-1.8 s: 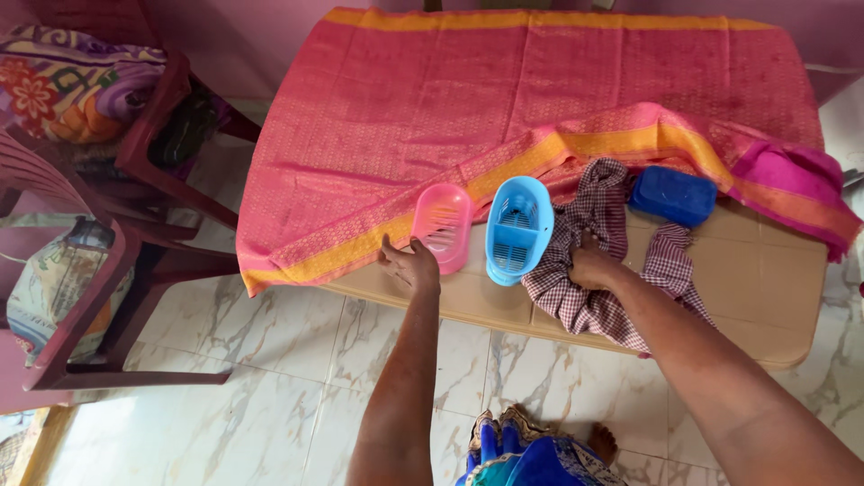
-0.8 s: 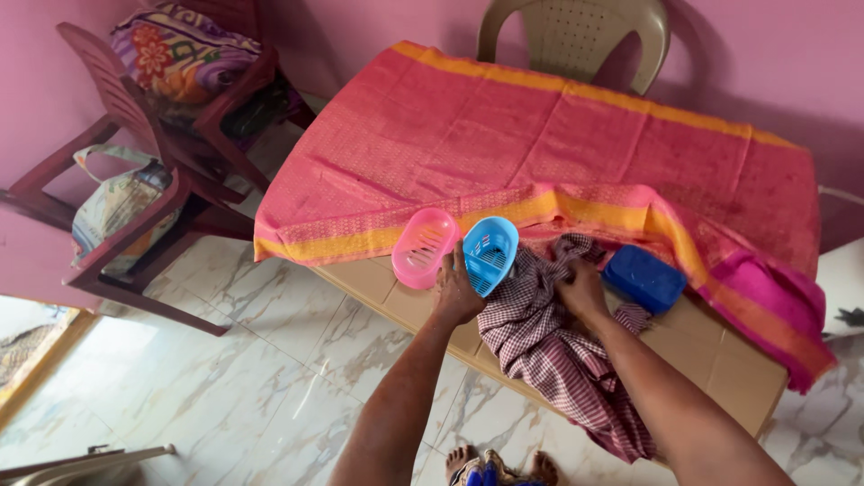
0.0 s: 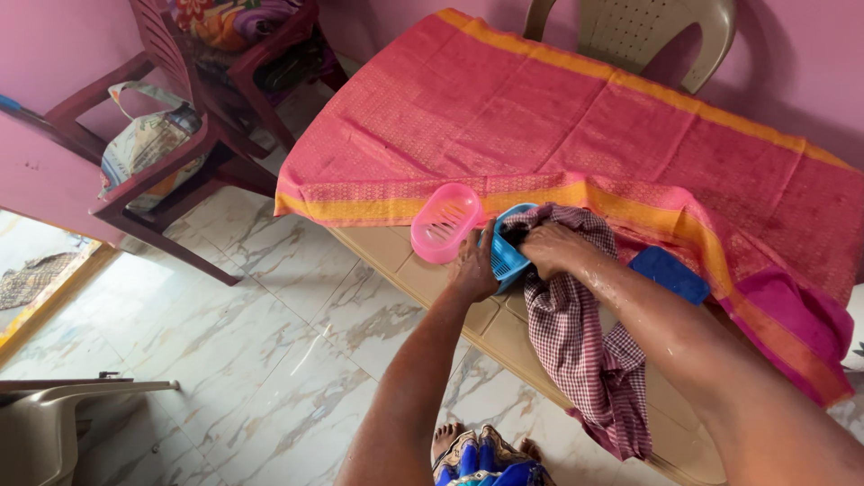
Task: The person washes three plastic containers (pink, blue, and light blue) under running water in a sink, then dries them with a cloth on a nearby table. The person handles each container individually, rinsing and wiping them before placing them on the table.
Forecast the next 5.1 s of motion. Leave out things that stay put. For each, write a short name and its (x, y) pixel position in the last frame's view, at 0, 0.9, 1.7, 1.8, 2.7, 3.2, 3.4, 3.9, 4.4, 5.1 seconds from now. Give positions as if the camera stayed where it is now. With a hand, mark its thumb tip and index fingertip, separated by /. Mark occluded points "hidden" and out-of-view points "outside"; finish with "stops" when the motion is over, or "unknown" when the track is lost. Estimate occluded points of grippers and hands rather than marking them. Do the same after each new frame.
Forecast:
light blue perforated plastic holder: (510, 250) (556, 171) (656, 178) (651, 162) (631, 190) (660, 169) (585, 118) (593, 118) (567, 123) (601, 179)
maroon checkered cloth: (581, 324) (587, 333) (606, 350) (608, 349) (615, 364) (653, 358) (678, 310) (654, 286) (662, 311) (655, 296)
left hand: (488, 276)/(489, 214) (532, 200)/(525, 183) (656, 172)/(628, 143) (650, 166)/(624, 141) (693, 145)/(614, 166) (653, 182)/(643, 149) (592, 149)/(554, 120) (622, 162)/(571, 131) (609, 159)/(563, 143) (642, 231)/(582, 159)
right hand: (548, 270)/(539, 256) (570, 230)/(559, 210) (592, 244)/(590, 226) (600, 247)/(601, 216) (613, 243)/(616, 214) (734, 186)/(741, 158) (762, 176)/(819, 147) (648, 153)/(654, 99) (643, 165)/(636, 111) (703, 130)/(702, 106)

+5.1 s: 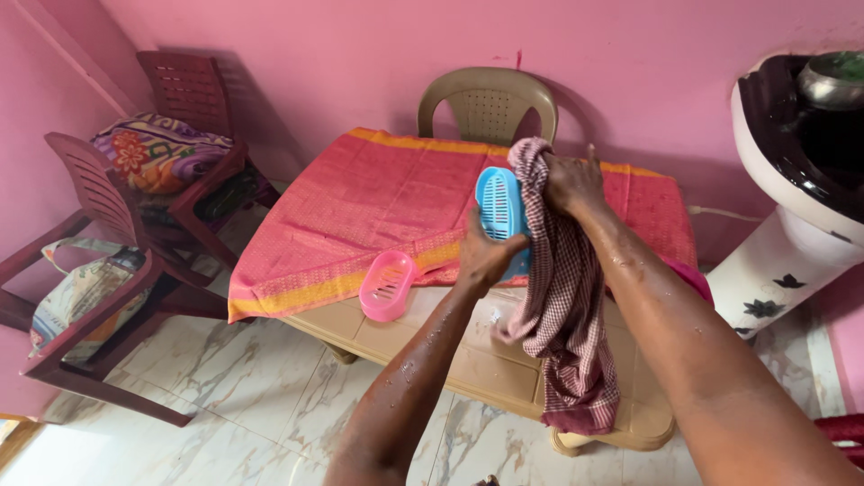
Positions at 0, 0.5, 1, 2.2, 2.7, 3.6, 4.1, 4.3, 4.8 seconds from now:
light blue perforated plastic holder: (502, 219) (476, 190) (501, 232) (488, 216) (538, 231) (496, 151) (477, 187) (482, 198) (512, 200)
maroon checkered cloth: (560, 290) (533, 285) (551, 291) (557, 322) (582, 321) (554, 331) (549, 305) (551, 308) (566, 279)
left hand: (521, 237)/(472, 202) (505, 221)/(465, 199) (529, 253)/(490, 197) (499, 233)/(462, 204) (503, 244)/(501, 203) (519, 198)/(444, 186) (505, 209)/(454, 207) (512, 217)/(460, 205) (511, 230)/(465, 202)
right hand: (544, 167)/(541, 153) (510, 207)/(507, 168) (527, 187)/(526, 192) (511, 211)/(515, 177) (588, 148)/(552, 162) (547, 187)/(520, 174) (493, 205)/(485, 172) (503, 183)/(504, 144) (610, 124)/(590, 133)

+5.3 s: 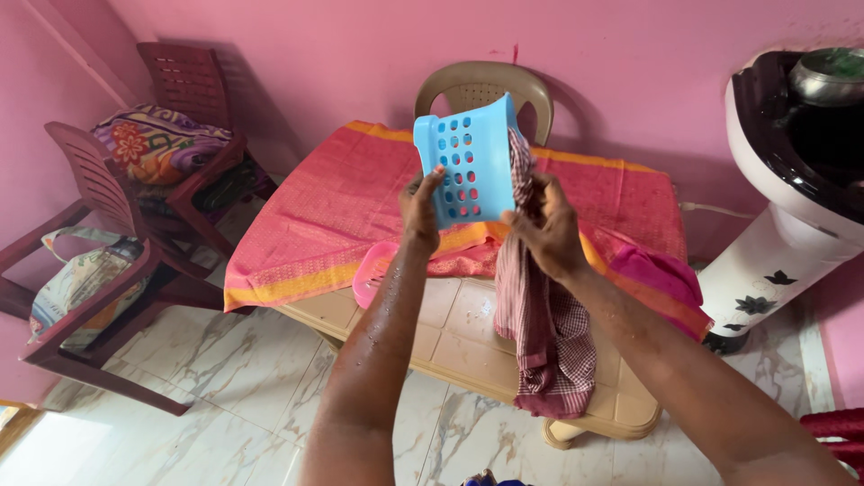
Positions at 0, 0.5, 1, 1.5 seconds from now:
light blue perforated plastic holder: (467, 165) (524, 176) (546, 161) (538, 167)
maroon checkered cloth: (543, 304) (540, 335) stops
left hand: (440, 174)/(447, 171) (481, 173)/(488, 152) (504, 144)/(501, 143) (516, 151)/(474, 119)
right hand: (510, 213)/(517, 185) (487, 266)/(485, 236) (503, 220)/(506, 199) (521, 214)/(521, 203)

